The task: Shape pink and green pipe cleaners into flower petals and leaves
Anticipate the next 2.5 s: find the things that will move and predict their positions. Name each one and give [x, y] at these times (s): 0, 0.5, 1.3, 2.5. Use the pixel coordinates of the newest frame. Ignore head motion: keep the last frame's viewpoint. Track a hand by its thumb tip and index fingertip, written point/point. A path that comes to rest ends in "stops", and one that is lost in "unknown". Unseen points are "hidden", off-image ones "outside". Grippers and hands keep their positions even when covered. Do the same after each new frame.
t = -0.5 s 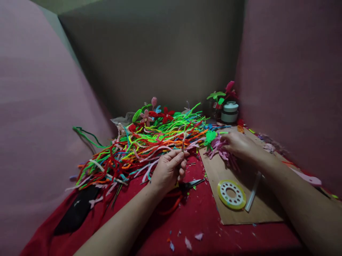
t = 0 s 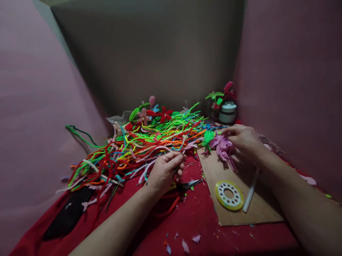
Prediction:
pink pipe cleaner petal: hidden [231, 129] [195, 149] [191, 146]
left hand: [184, 156]/[186, 159] [186, 157]/[187, 160] [189, 157]/[194, 160] [185, 157]/[186, 164]
right hand: [229, 136]/[221, 134] [234, 128]/[231, 124] [201, 146]/[200, 141] [207, 147]/[204, 138]

